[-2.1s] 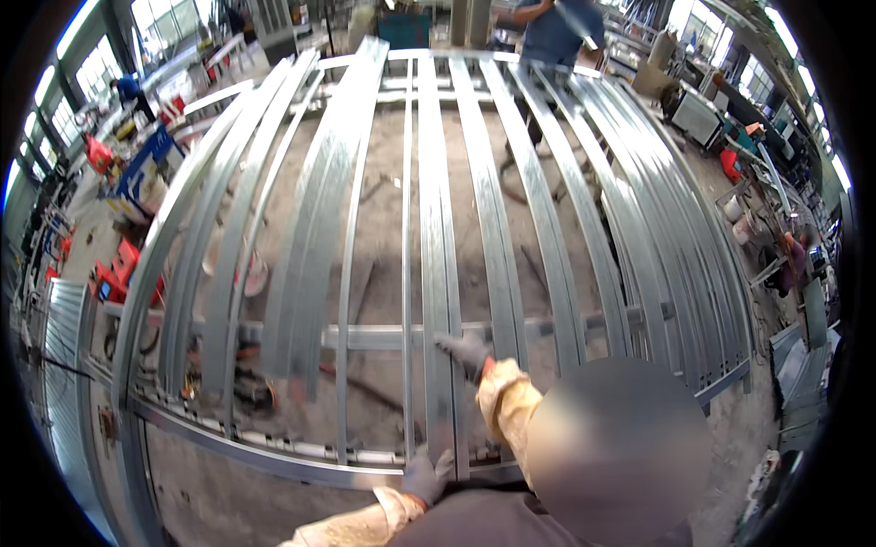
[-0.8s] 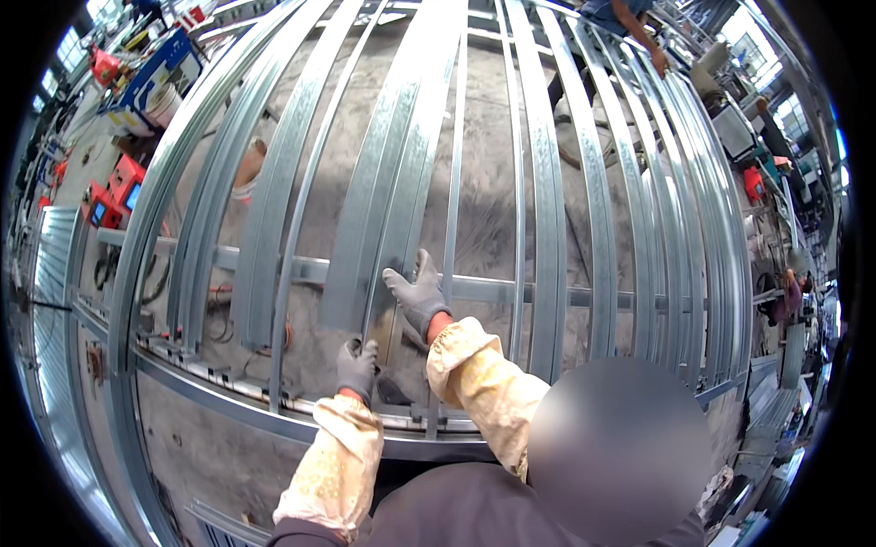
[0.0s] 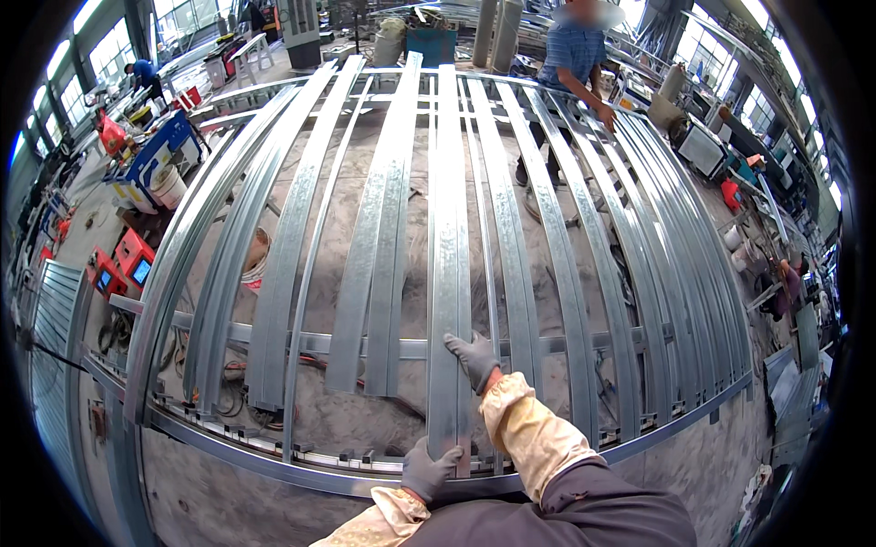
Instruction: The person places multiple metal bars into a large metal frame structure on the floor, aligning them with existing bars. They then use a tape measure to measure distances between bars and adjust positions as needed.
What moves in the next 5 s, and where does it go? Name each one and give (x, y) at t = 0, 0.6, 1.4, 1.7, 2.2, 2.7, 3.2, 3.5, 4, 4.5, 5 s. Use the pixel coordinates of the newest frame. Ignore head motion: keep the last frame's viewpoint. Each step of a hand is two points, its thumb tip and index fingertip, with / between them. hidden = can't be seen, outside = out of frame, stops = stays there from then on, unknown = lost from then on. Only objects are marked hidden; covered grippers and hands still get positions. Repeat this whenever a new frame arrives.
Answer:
wide galvanized steel bar: (449, 226) (462, 236) (462, 289) (464, 284) (457, 229) stops
wide galvanized steel bar: (393, 212) (393, 212) (393, 212) (393, 212) (399, 228) (420, 217) (437, 222) (426, 225) (410, 231) (411, 233) (410, 225)
wide galvanized steel bar: (367, 212) (367, 212) (367, 212) (367, 212) (367, 212) (360, 215) (369, 201) (359, 213) (343, 226) (349, 227) (352, 221)
left hand: (461, 447)/(444, 441) (482, 462)/(465, 457) (398, 474)/(380, 455) (379, 451)/(362, 433) (384, 387)/(380, 389) (372, 369)/(347, 352) (371, 354)/(336, 330) (356, 385)/(343, 366) (346, 427)/(328, 407) (358, 421)/(323, 396) (358, 422)/(321, 394)
right hand: (446, 336)/(448, 335) (463, 355)/(467, 351) (455, 352)/(479, 339) (453, 354)/(487, 336) (382, 339)/(416, 328) (414, 309)/(435, 311) (440, 327)/(466, 324) (433, 356)/(455, 352) (419, 391)/(442, 385) (403, 389)/(433, 383) (398, 392)/(432, 381)

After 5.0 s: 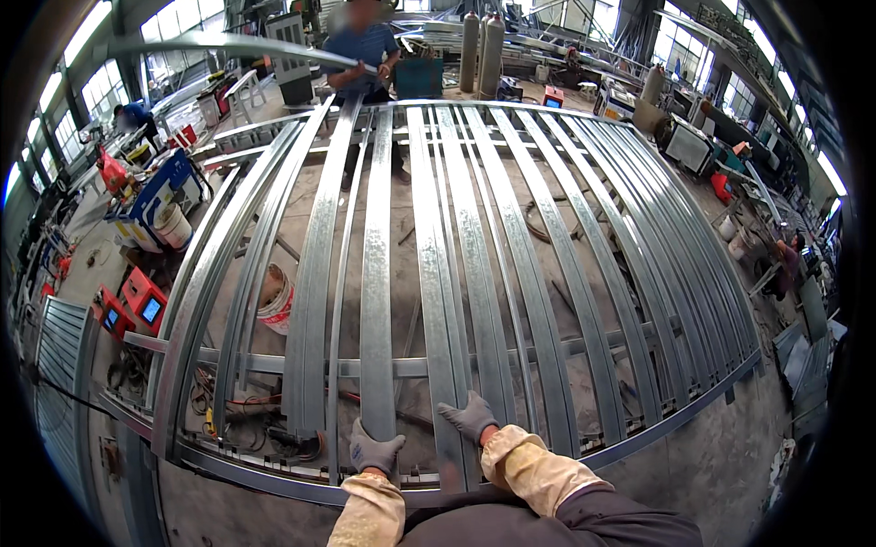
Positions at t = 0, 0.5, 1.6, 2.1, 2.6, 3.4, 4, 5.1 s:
wide galvanized steel bar: (434, 253) (431, 313) (421, 261) stops
wide galvanized steel bar: (376, 253) (364, 323) (365, 449) stops
wide galvanized steel bar: (319, 249) (319, 249) (319, 249) (314, 270) (302, 253) (340, 244) (366, 244) (357, 247)
wide galvanized steel bar: hidden hidden hidden (232, 273) (232, 273) (248, 241) (259, 242) (281, 271)
wide galvanized steel bar: hidden hidden hidden (284, 288) (269, 265) (273, 245) (277, 246) (260, 269)
left hand: (400, 441)/(360, 419) (387, 442)/(345, 418) (296, 427)/(283, 420) (310, 409)/(314, 414) (271, 407)/(267, 408) (277, 407)/(264, 399) (277, 406)/(273, 407) (268, 435)/(275, 436)
right hand: (437, 408)/(466, 396) (429, 407)/(460, 383) (421, 403)/(446, 372) (299, 394)/(335, 370) (284, 385)/(304, 386) (336, 364)/(347, 363) (365, 383)/(398, 368) (324, 411)/(335, 410)

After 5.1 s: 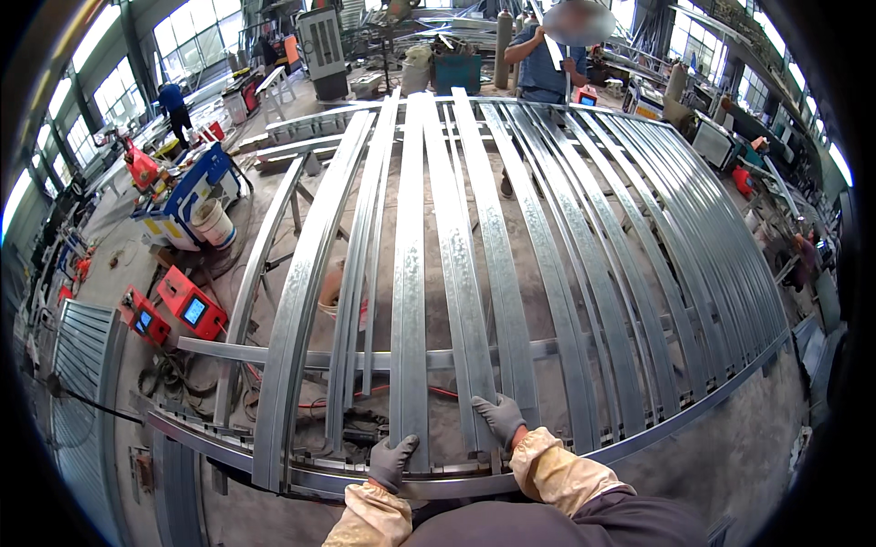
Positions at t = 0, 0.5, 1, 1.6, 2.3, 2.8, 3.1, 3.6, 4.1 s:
wide galvanized steel bar: (493, 226) (493, 226) (493, 226) (493, 226) (493, 226) (493, 226) (493, 226) (495, 240) (475, 237)
wide galvanized steel bar: (456, 253) (451, 263) (447, 264) (446, 289) (455, 323) (459, 321) (440, 244) stops
wide galvanized steel bar: (409, 253) (395, 257) (394, 258) (392, 286) (397, 321) (399, 320) (394, 303) (387, 246) (387, 246)
left hand: (412, 435)/(413, 435) (397, 439)/(397, 437) (396, 446)/(396, 444) (396, 446)/(393, 449) (392, 452)/(374, 434) (402, 455)/(373, 428) (399, 455)/(367, 428) (478, 416)/(463, 398) (498, 364)/(464, 369)
right hand: (474, 398)/(476, 397) (469, 424)/(480, 420) (457, 433)/(468, 428) (450, 426)/(462, 422) (459, 423)/(472, 413) (453, 424)/(483, 406) (488, 394)/(521, 367) (498, 375)/(534, 337) (495, 275)/(486, 279)

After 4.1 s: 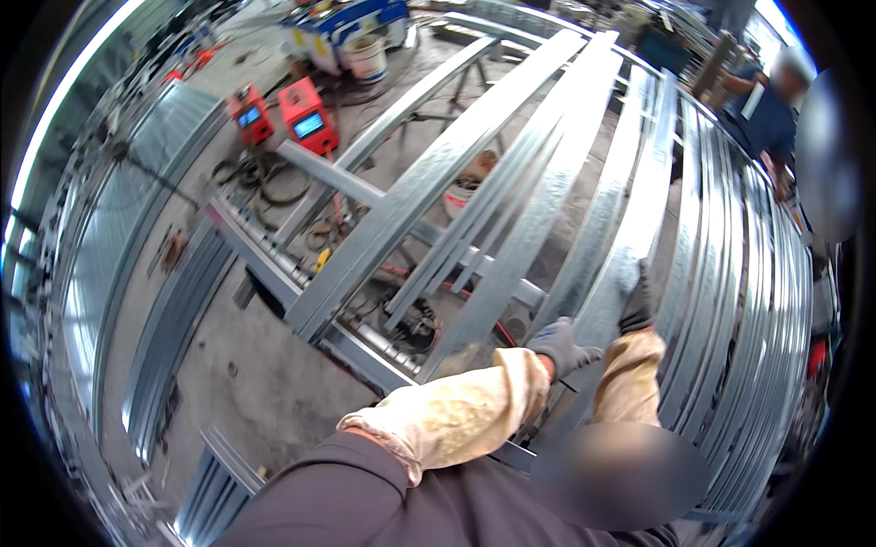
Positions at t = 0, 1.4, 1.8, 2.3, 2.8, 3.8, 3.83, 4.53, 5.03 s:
wide galvanized steel bar: (643, 219) (238, 110) (314, 64) (316, 64) (313, 67) (294, 126) (294, 126) (295, 69) (295, 69)
wide galvanized steel bar: (445, 161) (445, 161) (445, 161) (445, 161) (445, 161) (445, 161) (445, 161) (484, 170) (449, 127)
left hand: (599, 350)/(563, 330) (214, 302)/(215, 295) (239, 240)/(238, 241) (257, 211)/(254, 217) (255, 209)/(253, 213) (240, 235)/(225, 211) (241, 235)/(226, 211) (274, 234)/(284, 213) (302, 280)/(319, 274)
right hand: (642, 267)/(628, 263) (290, 183)/(287, 181) (317, 140)/(320, 151) (333, 127)/(335, 130) (331, 130)/(333, 133) (323, 126)/(330, 137) (322, 126)/(330, 136) (399, 233)/(445, 219) (372, 182)/(430, 186)

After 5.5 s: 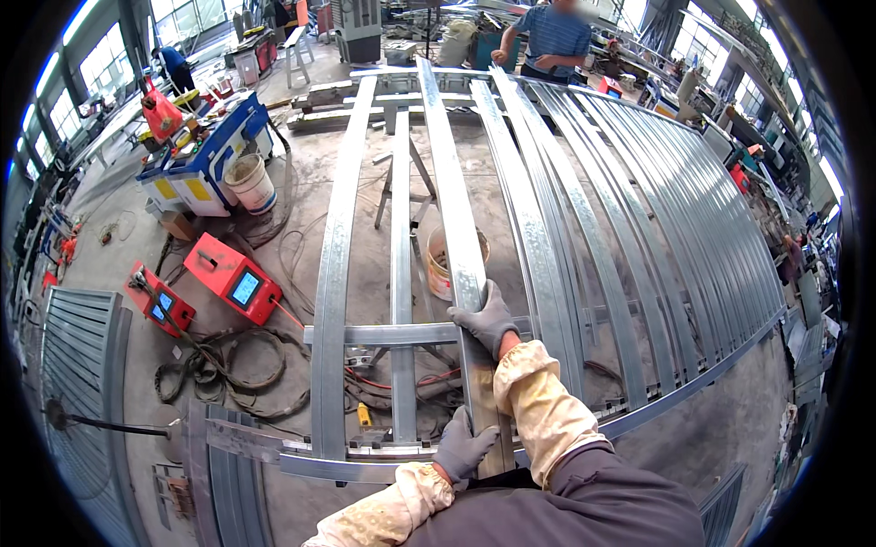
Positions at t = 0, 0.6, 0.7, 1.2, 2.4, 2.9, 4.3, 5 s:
wide galvanized steel bar: (456, 212) (420, 229) (425, 226) (415, 264) (393, 295) (396, 280) (392, 218) (392, 218)
wide galvanized steel bar: (528, 219) (528, 219) (528, 219) (528, 219) (528, 219) (528, 219) (502, 231) (467, 217)
left hand: (498, 427)/(486, 419) (455, 427)/(447, 411) (450, 427)/(443, 412) (357, 450)/(342, 429) (380, 477)/(362, 459) (388, 472)/(366, 451) (511, 434)/(492, 428) (492, 419)/(478, 414)
right hand: (453, 312)/(483, 284) (415, 325)/(456, 291) (412, 326)/(452, 292) (391, 328)/(423, 317) (377, 326)/(417, 306) (386, 334)/(417, 322) (491, 330)/(489, 329) (464, 323)/(468, 322)

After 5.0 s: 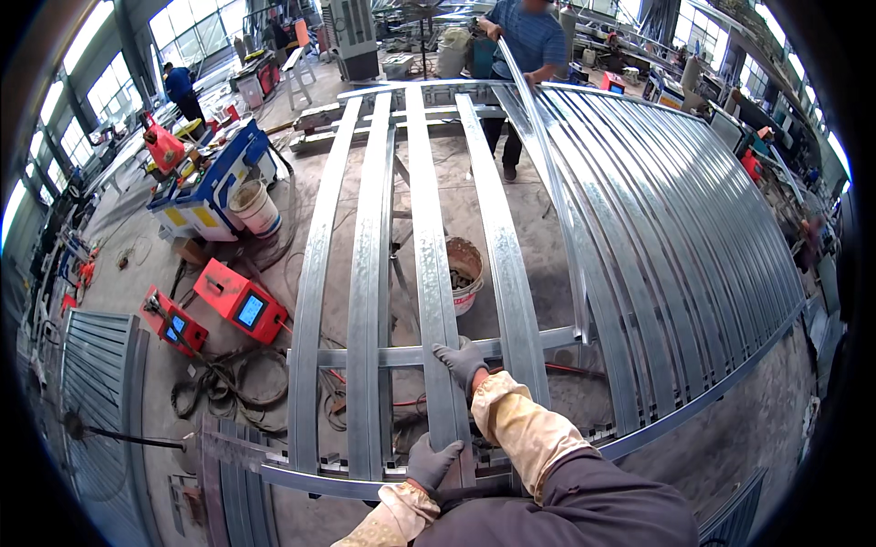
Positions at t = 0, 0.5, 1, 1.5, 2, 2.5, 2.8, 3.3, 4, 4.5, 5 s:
wide galvanized steel bar: (430, 239) (421, 268) (433, 305) (422, 239) stops
wide galvanized steel bar: (500, 235) (500, 235) (500, 235) (507, 268) (534, 256) (540, 252) (542, 244) (543, 236) (540, 237) (534, 239) (533, 241)
left hand: (459, 444)/(449, 437) (446, 446)/(421, 427) (398, 510)/(385, 492) (513, 486)/(504, 457) (522, 456)/(501, 431) (540, 455)/(519, 428) (542, 444)/(522, 417) (526, 436)/(496, 411) (506, 411)/(500, 412) (508, 414)/(495, 419) (511, 425)/(496, 425)
right hand: (434, 346)/(441, 344) (425, 349)/(437, 345) (427, 347)/(445, 335) (508, 388)/(552, 348) (552, 374)/(578, 337) (578, 351)/(591, 346) (571, 356)/(576, 353) (566, 331)/(578, 326) (559, 333)/(579, 324) (556, 331)/(573, 326) (554, 333)/(571, 328)

